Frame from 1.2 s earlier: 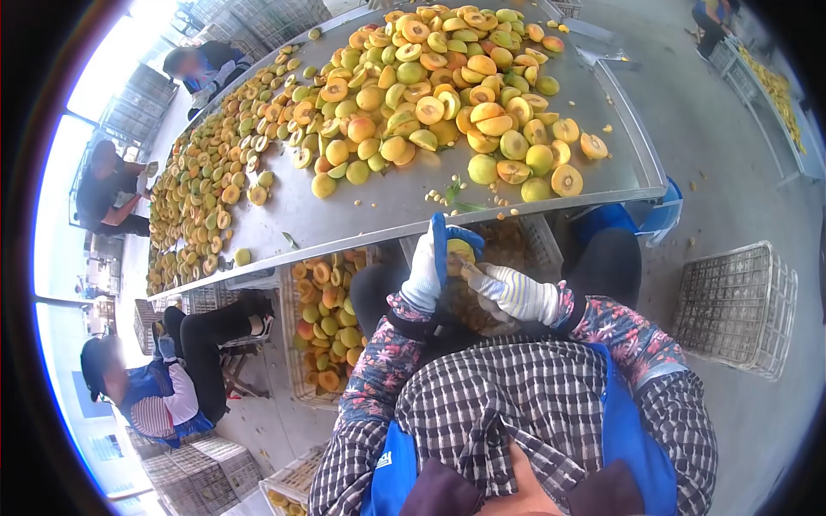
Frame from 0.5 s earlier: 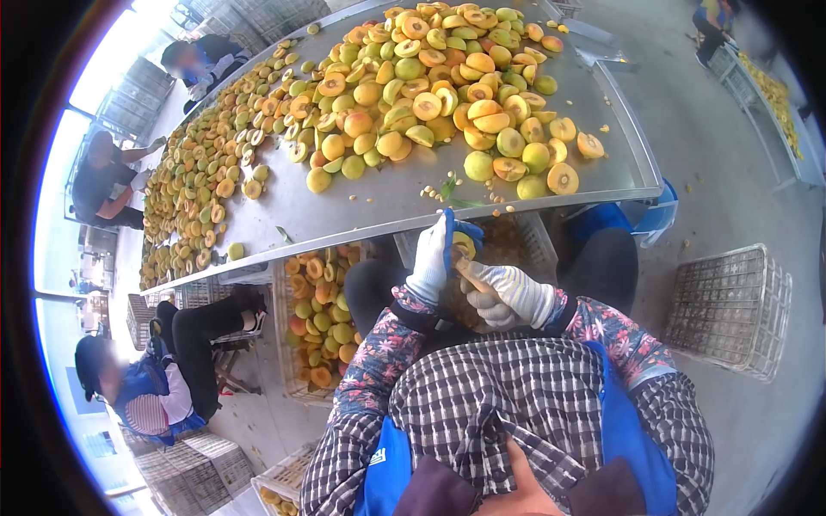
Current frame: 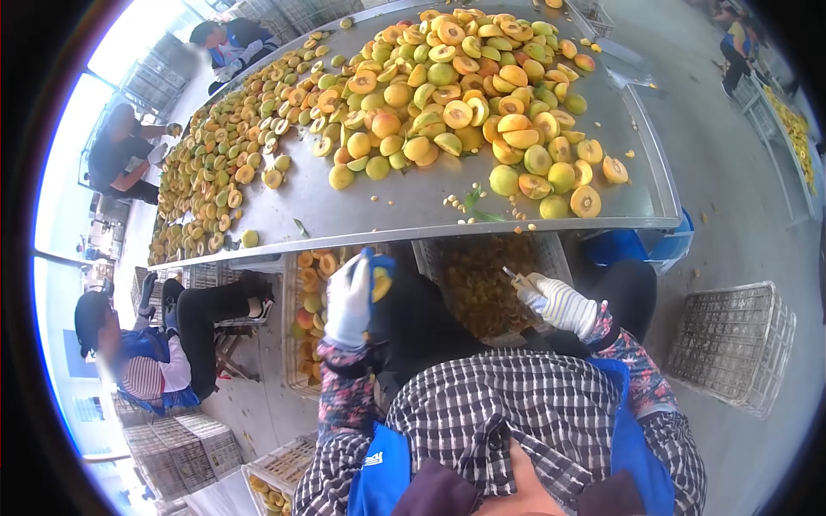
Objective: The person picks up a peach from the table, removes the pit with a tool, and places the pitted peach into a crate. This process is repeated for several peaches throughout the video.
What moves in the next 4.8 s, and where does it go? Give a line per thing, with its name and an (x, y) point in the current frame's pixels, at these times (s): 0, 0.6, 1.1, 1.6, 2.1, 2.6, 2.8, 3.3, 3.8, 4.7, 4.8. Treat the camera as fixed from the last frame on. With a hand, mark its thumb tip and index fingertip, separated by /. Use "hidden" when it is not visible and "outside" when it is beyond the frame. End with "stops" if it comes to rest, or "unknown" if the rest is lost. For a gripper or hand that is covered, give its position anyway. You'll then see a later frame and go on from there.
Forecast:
small pitting knife: (516, 279) (508, 276) (504, 260) (484, 251) (484, 260) (483, 269) (484, 269) (478, 276) (515, 268) (504, 281) (505, 279)
orange peach half: (425, 154) (417, 145) (424, 185) (463, 241) (471, 243) (478, 251) (478, 253) (486, 254) (436, 255) hidden hidden
left hand: (362, 257)/(377, 259) (426, 163)/(413, 135) (400, 166)/(428, 173) (462, 245)/(467, 224) (448, 226)/(477, 228) (459, 233)/(478, 238) (470, 241)/(481, 241) (470, 227)/(499, 244) (410, 227)/(443, 234) (366, 332)/(351, 317) (357, 331)/(350, 320)
right hand: (519, 293)/(521, 290) (512, 288)/(515, 286) (507, 280)/(504, 275) (485, 267)/(492, 253) (483, 276)/(492, 264) (486, 285)/(495, 278) (481, 282)/(487, 278) (479, 288)/(479, 308) (518, 288)/(518, 282) (502, 295)/(508, 291) (503, 293)/(508, 291)

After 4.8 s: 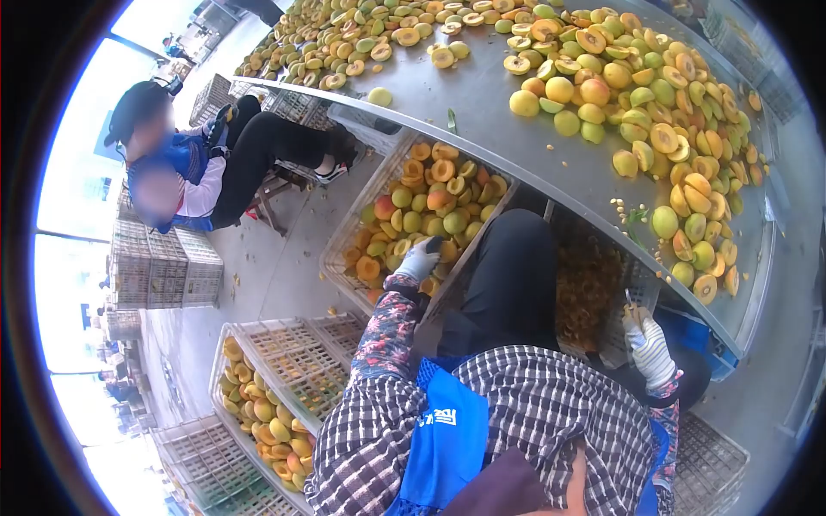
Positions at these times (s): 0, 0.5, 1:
left hand: (438, 254)/(436, 238) (443, 249)/(441, 239) (462, 176)/(449, 179)

